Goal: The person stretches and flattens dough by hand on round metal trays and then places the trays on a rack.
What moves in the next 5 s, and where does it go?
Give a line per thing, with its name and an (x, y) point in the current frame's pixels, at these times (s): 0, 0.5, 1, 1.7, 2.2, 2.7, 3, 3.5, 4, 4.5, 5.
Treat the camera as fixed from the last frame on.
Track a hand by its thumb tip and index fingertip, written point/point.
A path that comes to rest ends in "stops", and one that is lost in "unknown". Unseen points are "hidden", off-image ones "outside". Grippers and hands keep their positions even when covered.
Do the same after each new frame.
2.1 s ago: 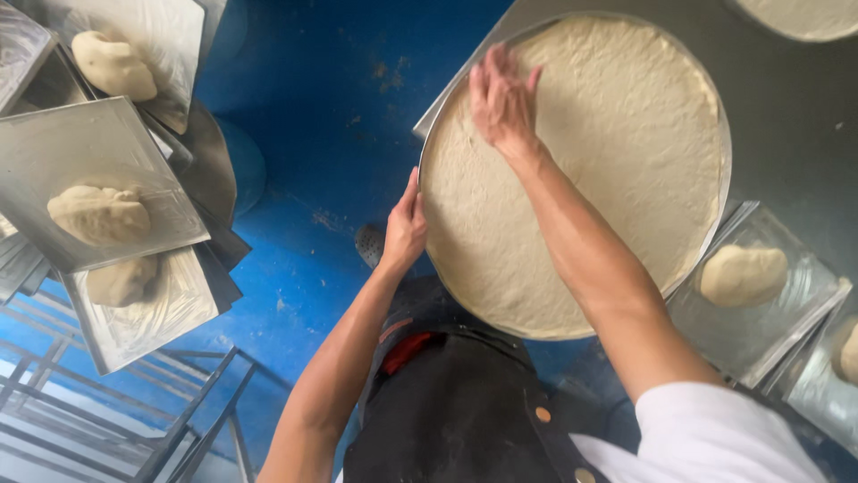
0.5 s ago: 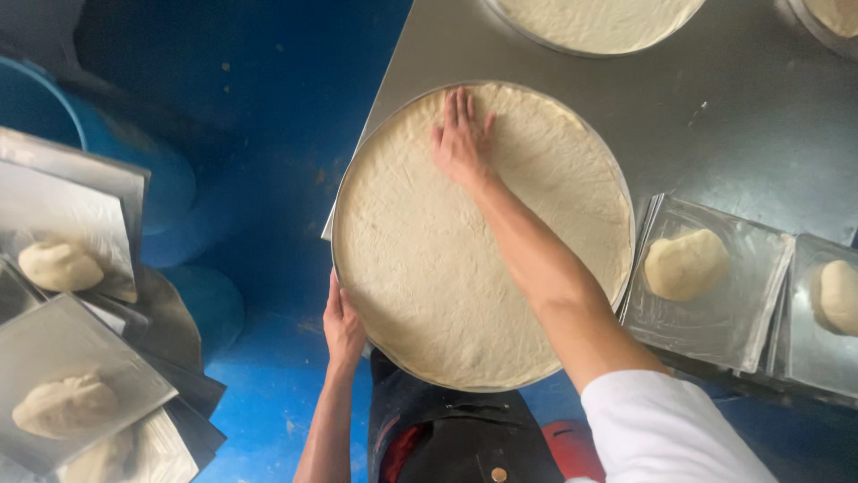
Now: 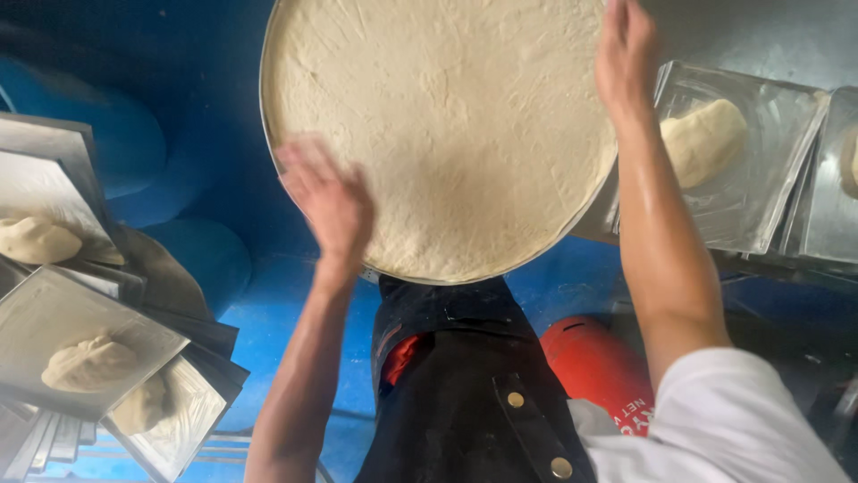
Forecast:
round metal tray with flattened dough: (440, 101) (431, 102) (417, 141) (477, 156) (504, 160) (515, 153) (533, 206) (504, 181) (486, 209) (497, 187) (487, 218)
left hand: (361, 165)/(313, 132) (468, 165)/(455, 117) (423, 164)/(416, 132) (290, 200)/(300, 209) (334, 188)/(304, 171) (330, 275)/(326, 234) (410, 237)/(390, 220) (472, 258)/(480, 210) (472, 253)/(485, 211) (477, 256)/(498, 214) (501, 257)/(518, 212)
right hand: outside (598, 193)/(587, 188) (536, 240)/(566, 225) (561, 263)/(545, 263) (535, 303)/(522, 296) (562, 273)/(552, 259) (581, 306)/(600, 300) (473, 239)/(491, 212) (473, 265)/(498, 238) (491, 234)/(508, 212) (508, 234)/(525, 206)

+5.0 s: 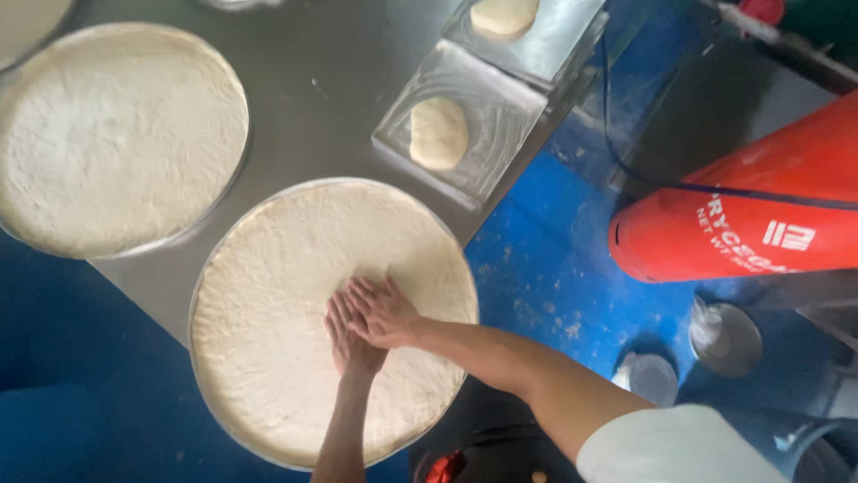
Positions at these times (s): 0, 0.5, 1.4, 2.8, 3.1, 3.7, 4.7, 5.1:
round metal tray with flattened dough: (334, 322) (362, 294) (356, 288) (334, 313) (339, 316) (313, 300) (336, 308) (333, 320)
left hand: (385, 318)/(352, 287) (379, 292)/(351, 264) (362, 286)/(320, 262) (358, 295)/(327, 265) (346, 290)/(319, 264) (313, 313)/(278, 297) (373, 304)/(348, 264) (369, 286)/(339, 249)
right hand: (348, 317)/(346, 283) (354, 292)/(350, 261) (340, 278)/(330, 242) (325, 292)/(323, 256) (328, 286)/(326, 256) (346, 286)/(335, 245) (356, 295)/(355, 260) (339, 272)/(339, 240)

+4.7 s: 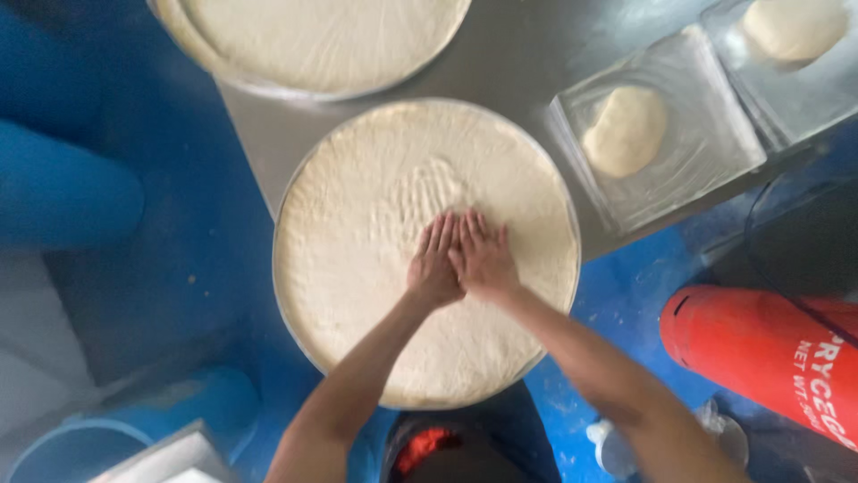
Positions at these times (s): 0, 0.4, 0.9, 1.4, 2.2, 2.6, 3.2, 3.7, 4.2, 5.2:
round metal tray with flattened dough: (426, 252) (417, 262) (419, 267) (421, 255) (413, 271) (410, 273) (415, 284) (425, 330) (423, 268) (441, 294)
left hand: (465, 266)/(461, 217) (468, 247)/(456, 198) (459, 216)/(448, 171) (441, 206)/(408, 173) (426, 185)/(419, 152) (425, 175)/(419, 137) (418, 198)/(399, 162) (445, 243)/(430, 209) (460, 289)/(452, 246) (431, 240)/(410, 208)
right hand: (452, 250)/(465, 217) (447, 221)/(458, 189) (441, 191)/(451, 156) (447, 190)/(459, 148) (425, 186)/(429, 156) (423, 167)/(422, 133) (435, 196)/(441, 154) (441, 227)/(446, 187) (446, 273)/(454, 230) (441, 239)/(437, 205)

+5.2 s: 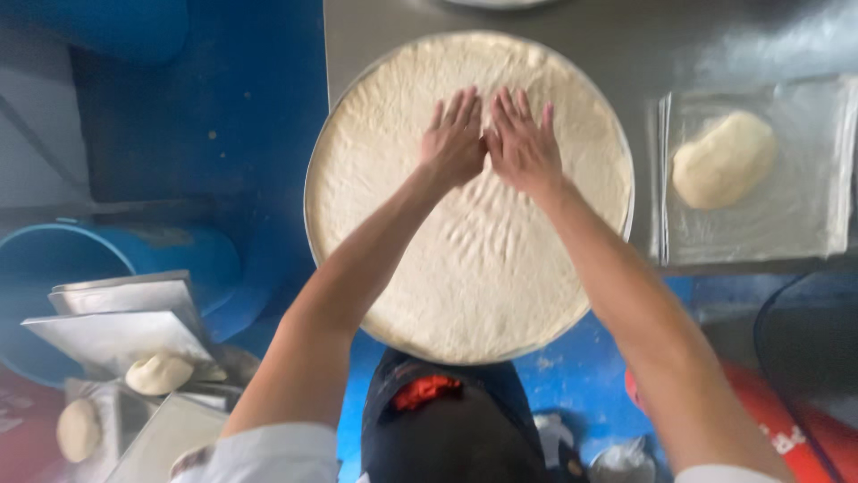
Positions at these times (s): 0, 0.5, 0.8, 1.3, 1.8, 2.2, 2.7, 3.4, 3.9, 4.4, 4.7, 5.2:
round metal tray with flattened dough: (469, 196) (467, 148) (465, 166) (470, 174) (487, 149) (485, 151) (487, 162) (508, 142) (495, 141) (463, 124) (459, 131) (465, 168)
left hand: (483, 137)/(474, 99) (455, 135)/(435, 93) (478, 172)/(464, 137) (502, 306)/(521, 269) (519, 328)/(542, 292) (536, 310)/(558, 277) (493, 198)/(491, 155) (524, 213)/(516, 173) (519, 208)/(512, 167) (319, 207)/(285, 191) (351, 253)/(337, 242) (387, 283)/(402, 271)
right hand: (492, 142)/(500, 107) (479, 139)/(493, 96) (472, 156)/(487, 116) (608, 309)/(577, 276) (607, 276)/(581, 244) (590, 274)/(562, 246) (580, 276)/(569, 262) (604, 148)/(636, 129) (601, 113)/(635, 91) (426, 168)/(440, 121) (359, 115)/(363, 68) (309, 122)/(316, 80)

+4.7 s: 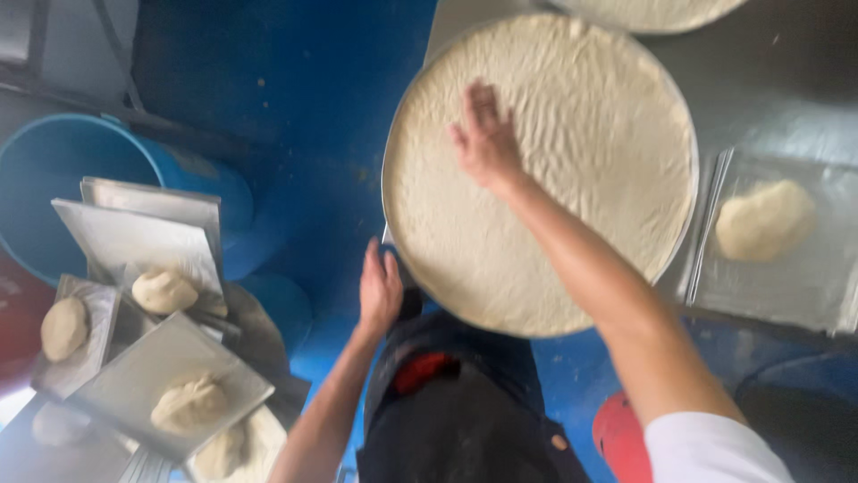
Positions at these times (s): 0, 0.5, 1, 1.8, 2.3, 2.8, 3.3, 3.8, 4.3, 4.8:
round metal tray with flattened dough: (539, 174) (529, 209) (523, 207) (526, 214) (516, 215) (538, 220) (526, 231) (505, 222) (452, 283) (358, 370)
left hand: (389, 255)/(375, 240) (409, 296)/(423, 289) (413, 313)/(429, 305) (444, 311)/(458, 301) (440, 313)/(452, 297) (459, 300)/(473, 286) (459, 311)/(476, 298) (436, 326)/(455, 307) (386, 417)/(409, 414) outside
right hand: (452, 128)/(469, 87) (401, 117)/(418, 81) (413, 176)/(411, 133) (455, 251)/(437, 224) (484, 332)/(465, 295) (476, 323)/(455, 289) (483, 308)/(463, 272) (438, 291)/(420, 272) (571, 166)/(556, 170) (405, 255)/(385, 261)

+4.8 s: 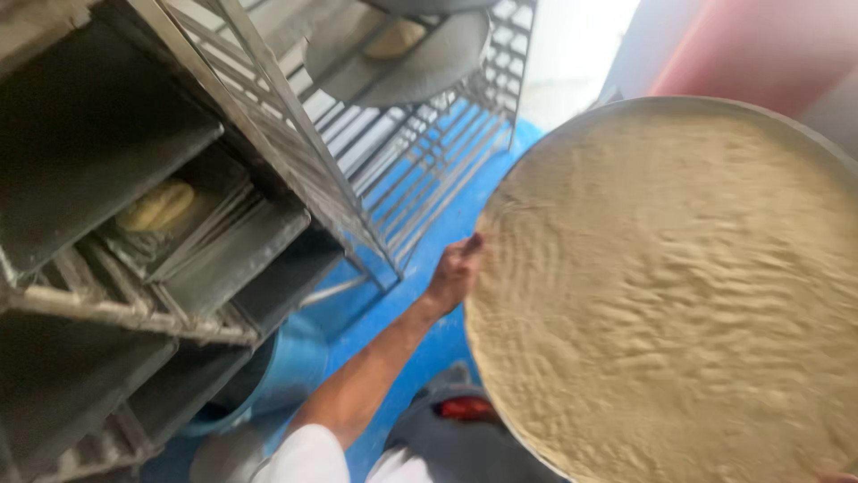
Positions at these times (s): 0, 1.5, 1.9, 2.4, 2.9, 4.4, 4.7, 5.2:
round metal tray with flattened dough: (690, 302) (154, 1) (154, 1) (154, 1) (154, 1) hidden hidden hidden
round metal tray with dough ball: hidden outside outside outside outside (644, 421) outside outside
left hand: (479, 245)/(475, 270) (291, 237)/(311, 231) (321, 264)/(348, 254) (281, 100)/(295, 108) (276, 18)/(266, 24) (507, 278)/(501, 295) (681, 379)/(684, 385) outside
right hand: (748, 359)/(719, 337) outside (310, 2)/(317, 4) outside (337, 4)/(339, 7) outside outside outside

